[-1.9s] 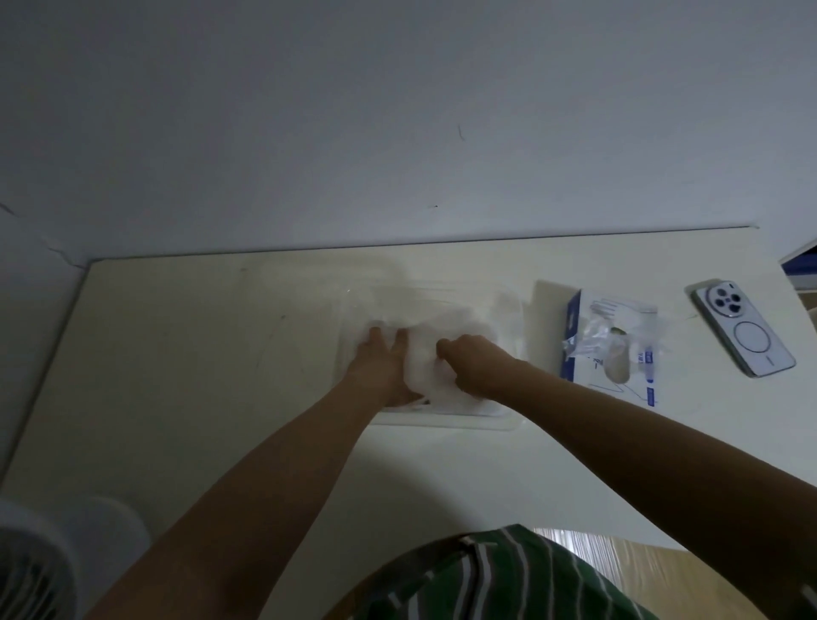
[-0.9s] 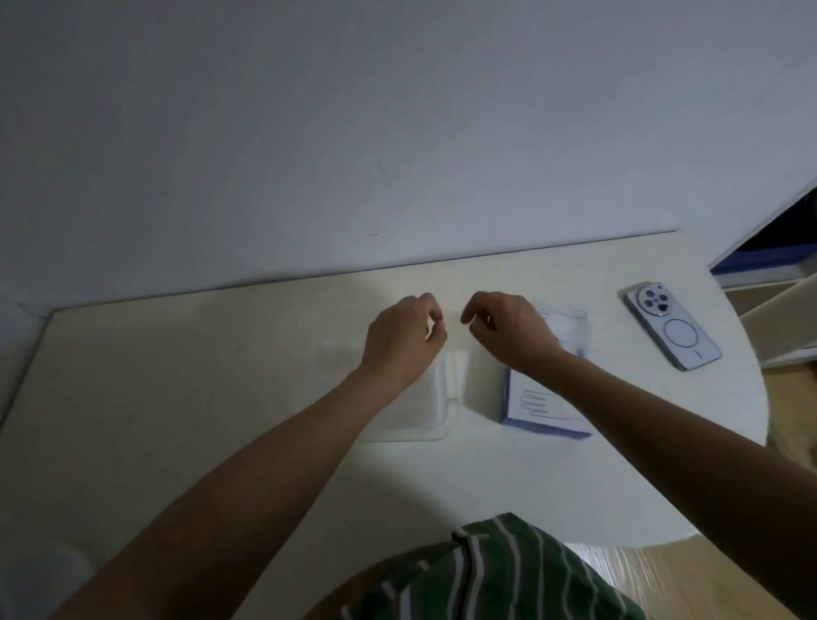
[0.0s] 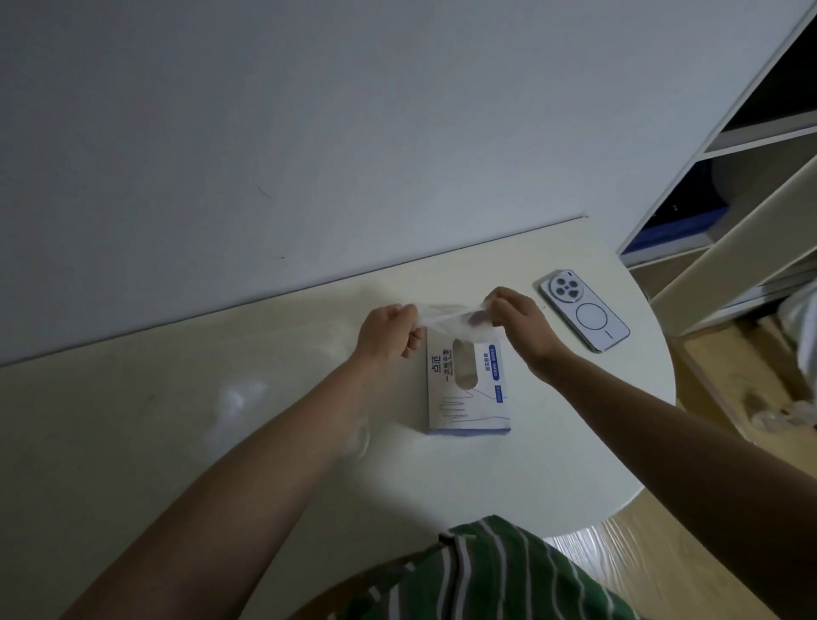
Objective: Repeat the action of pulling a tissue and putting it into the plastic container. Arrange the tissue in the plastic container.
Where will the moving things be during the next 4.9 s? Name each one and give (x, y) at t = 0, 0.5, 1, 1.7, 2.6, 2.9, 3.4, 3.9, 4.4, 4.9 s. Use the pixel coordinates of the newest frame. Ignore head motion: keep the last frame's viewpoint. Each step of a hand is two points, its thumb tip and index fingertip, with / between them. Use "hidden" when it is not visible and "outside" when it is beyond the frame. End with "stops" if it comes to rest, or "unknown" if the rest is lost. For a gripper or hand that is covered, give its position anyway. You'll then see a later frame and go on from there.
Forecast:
clear disposable plastic glove: (456, 323) (423, 330) (376, 365) (313, 394) (312, 414) (317, 412) (319, 414) hidden hidden hidden
left hand: (410, 319)/(418, 331) (383, 298)/(363, 305) (311, 324)/(316, 334) (233, 366)/(224, 369) (251, 392)/(263, 378) (282, 455)/(262, 386) (284, 440)/(269, 395) (395, 324)/(395, 319) (452, 388)/(433, 349) (455, 389)/(437, 350)
right hand: (489, 307)/(482, 320) (424, 312)/(422, 325) (354, 354)/(359, 359) (312, 371)/(314, 353) (295, 432)/(271, 387) (326, 438)/(303, 372) (317, 443)/(298, 380) (427, 332)/(425, 335) (467, 371)/(470, 363) (474, 297)/(476, 317)

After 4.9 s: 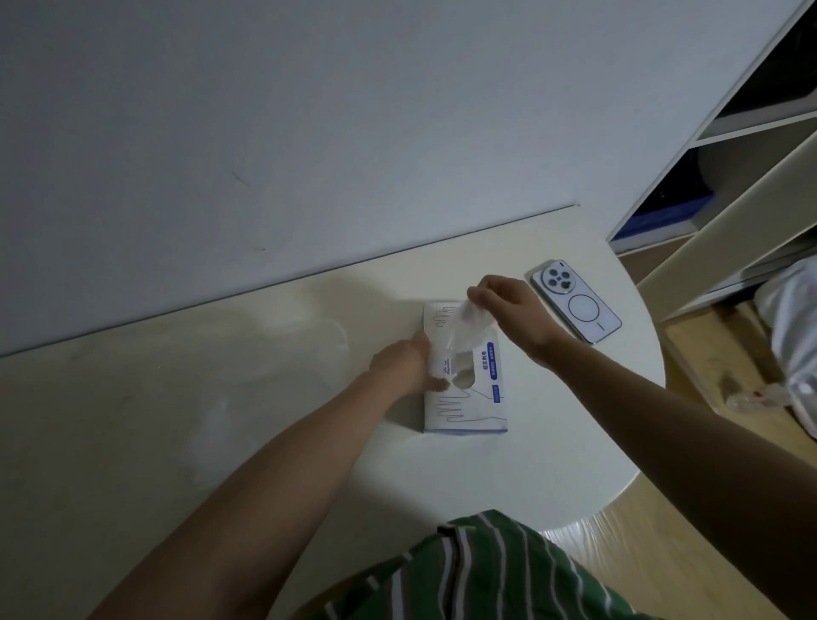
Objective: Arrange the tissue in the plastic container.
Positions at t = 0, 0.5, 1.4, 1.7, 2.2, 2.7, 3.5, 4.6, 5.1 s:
clear disposable plastic glove: (462, 332) (433, 358) (261, 415) (265, 413) (263, 429) (269, 420) (276, 431) hidden hidden
clear disposable plastic glove: hidden hidden hidden hidden hidden hidden hidden (466, 368) (475, 345)
left hand: (447, 386)/(429, 345) (404, 346)/(391, 308) (222, 368)/(224, 379) (182, 365)/(190, 374) (203, 375)/(204, 364) (247, 425)/(238, 393) (251, 407)/(243, 393) (452, 380)/(441, 347) (451, 356)/(444, 336)
right hand: (468, 293)/(470, 313) (412, 294)/(428, 327) (268, 378)/(281, 373) (289, 352)/(302, 368) (264, 407)/(249, 403) (289, 447)/(255, 381) (291, 418)/(268, 374) (460, 346)/(462, 349) (482, 293)/(484, 310)

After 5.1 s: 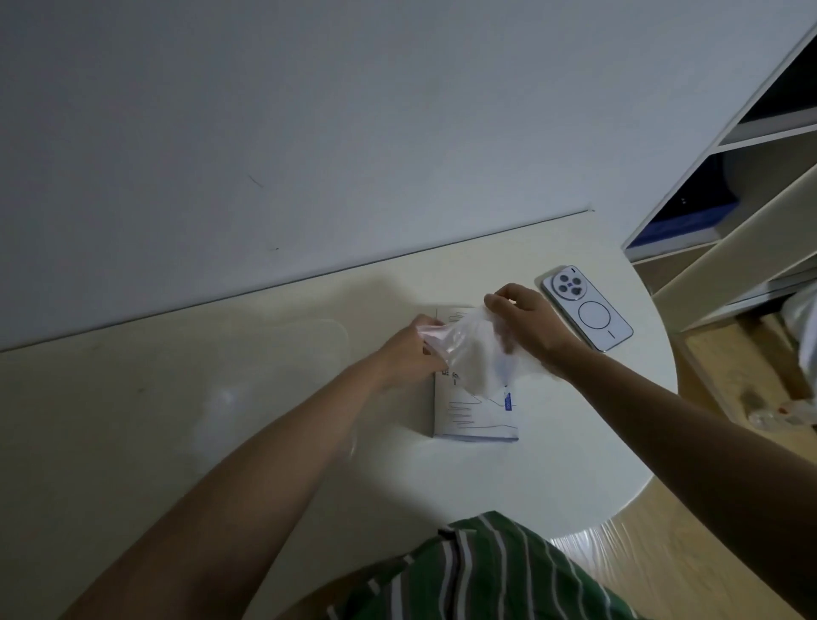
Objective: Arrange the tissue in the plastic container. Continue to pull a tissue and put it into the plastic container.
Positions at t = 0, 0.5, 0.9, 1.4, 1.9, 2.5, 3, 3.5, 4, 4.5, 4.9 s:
clear disposable plastic glove: (479, 349) (399, 355) (295, 396) (264, 420) (258, 426) (279, 414) (287, 428) hidden hidden hidden hidden
clear disposable plastic glove: hidden hidden hidden hidden hidden hidden hidden hidden (474, 376) (473, 352) (424, 352)
left hand: (455, 359)/(449, 339) (385, 321)/(382, 322) (260, 341)/(263, 350) (217, 366)/(214, 373) (233, 384)/(246, 373) (270, 451)/(253, 378) (265, 367)/(266, 366) (452, 378)/(446, 349) (457, 399)/(441, 353) (449, 373)/(437, 336) (379, 329)/(380, 303)
right hand: (488, 297)/(490, 314) (415, 299)/(415, 314) (307, 377)/(324, 360) (251, 352)/(229, 350) (281, 429)/(268, 389) (313, 424)/(300, 372) (280, 374)/(275, 365) (474, 373)/(475, 356) (465, 356)/(469, 357) (479, 295)/(483, 322) (421, 293)/(428, 326)

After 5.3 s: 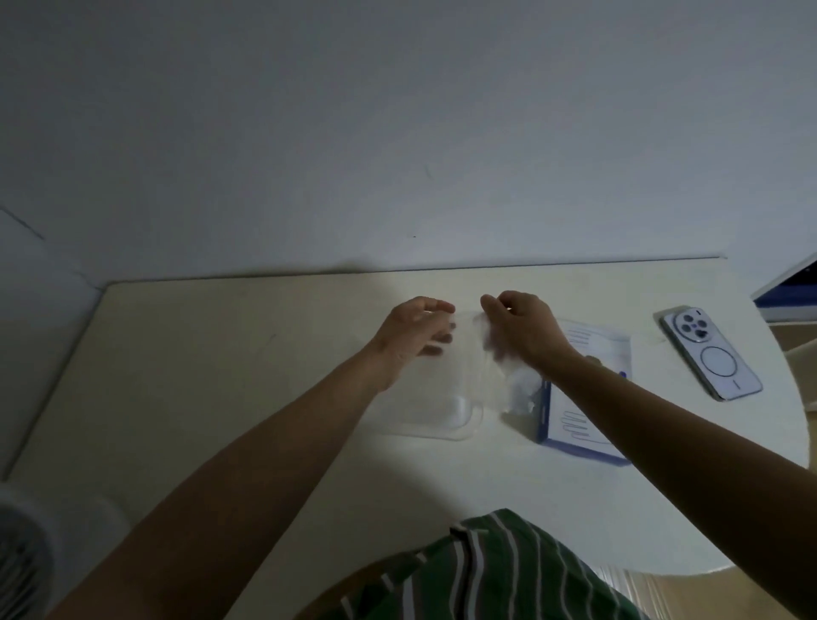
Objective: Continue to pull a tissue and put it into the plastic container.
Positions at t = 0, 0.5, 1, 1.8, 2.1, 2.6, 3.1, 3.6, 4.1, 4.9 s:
clear disposable plastic glove: (475, 360) (414, 357) (390, 381) (395, 383) (396, 385) hidden hidden hidden hidden hidden
clear disposable plastic glove: hidden hidden hidden hidden hidden hidden hidden (605, 348) (575, 364) (406, 366)
left hand: (447, 317)/(453, 312) (359, 314)/(360, 323) (350, 337)/(355, 328) (373, 415)/(373, 346) (381, 382)/(372, 351) (538, 339)/(539, 338) (574, 398)/(564, 373) (585, 378)/(568, 356) (518, 315)/(518, 304) (342, 322)/(337, 322)
right hand: (487, 295)/(491, 325) (432, 286)/(434, 276) (399, 398)/(392, 351) (419, 406)/(408, 350) (401, 395)/(400, 350) (581, 354)/(578, 357) (590, 387)/(589, 381) (615, 316)/(624, 344) (535, 319)/(539, 351) (423, 303)/(414, 287)

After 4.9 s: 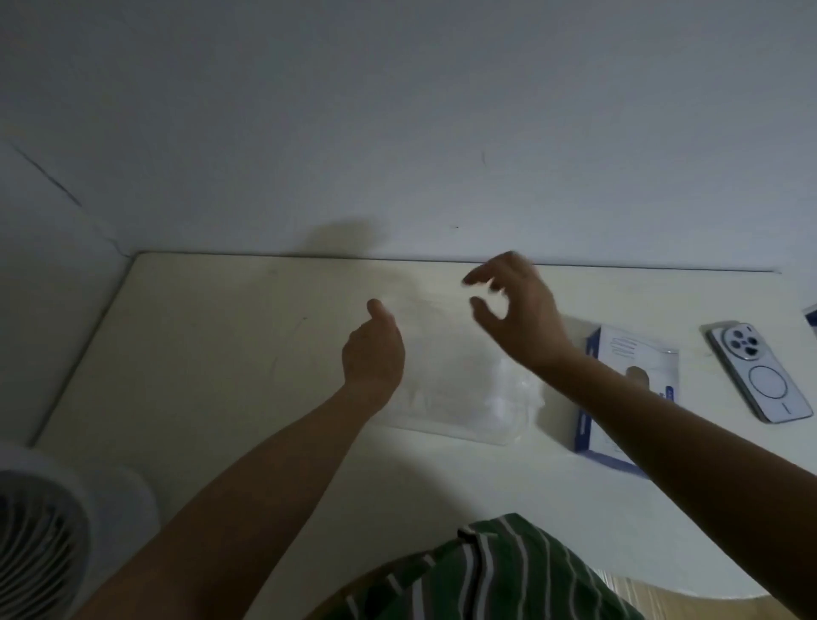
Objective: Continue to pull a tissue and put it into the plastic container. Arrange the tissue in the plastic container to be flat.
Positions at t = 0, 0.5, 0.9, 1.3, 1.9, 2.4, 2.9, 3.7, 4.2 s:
clear disposable plastic glove: (449, 364) (431, 375) (428, 373) (426, 374) (480, 394) hidden hidden hidden hidden
clear disposable plastic glove: hidden hidden hidden hidden hidden hidden (647, 402) (657, 399) (514, 351)
left hand: (383, 312)/(376, 311) (409, 337)/(426, 320) (409, 403)/(411, 342) (417, 410)/(408, 332) (527, 314)/(520, 313) (609, 413)/(613, 364) (604, 419)/(617, 356) (601, 321)/(604, 324) (460, 304)/(460, 315)
right hand: (475, 301)/(467, 283) (437, 400)/(426, 352) (450, 417)/(438, 341) (452, 405)/(439, 339) (562, 319)/(551, 325) (633, 391)/(639, 387) (640, 376)/(644, 381) (638, 327)/(623, 368) (553, 328)/(546, 335)

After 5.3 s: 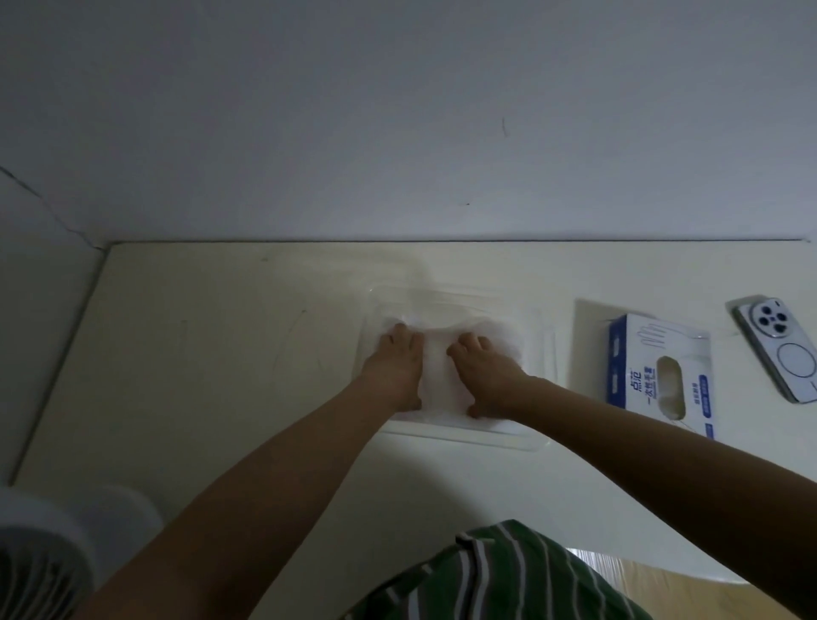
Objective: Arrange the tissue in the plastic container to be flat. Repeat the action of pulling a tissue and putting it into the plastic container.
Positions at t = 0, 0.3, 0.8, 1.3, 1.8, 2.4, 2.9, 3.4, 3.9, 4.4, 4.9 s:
clear disposable plastic glove: (438, 373) (435, 372) (493, 394) hidden hidden hidden hidden hidden hidden hidden hidden
clear disposable plastic glove: hidden hidden hidden hidden (681, 396) (701, 360) (601, 356) (508, 344) (462, 365) (464, 375) (446, 383)
left hand: (414, 401)/(413, 334) (417, 399)/(410, 326) (498, 319)/(498, 316) (651, 397)/(655, 361) (645, 422)/(643, 362) (695, 354)/(664, 311) (537, 292)/(536, 298) (506, 333)/(496, 311) (392, 306)/(393, 321) (408, 312)/(408, 318) (401, 309)/(403, 310)
right hand: (464, 408)/(452, 343) (461, 395)/(447, 335) (548, 338)/(533, 333) (658, 396)/(662, 372) (671, 377)/(674, 378) (707, 324)/(700, 356) (621, 313)/(619, 358) (533, 309)/(514, 340) (503, 322)/(501, 356) (489, 334)/(499, 332) (453, 371)/(440, 341)

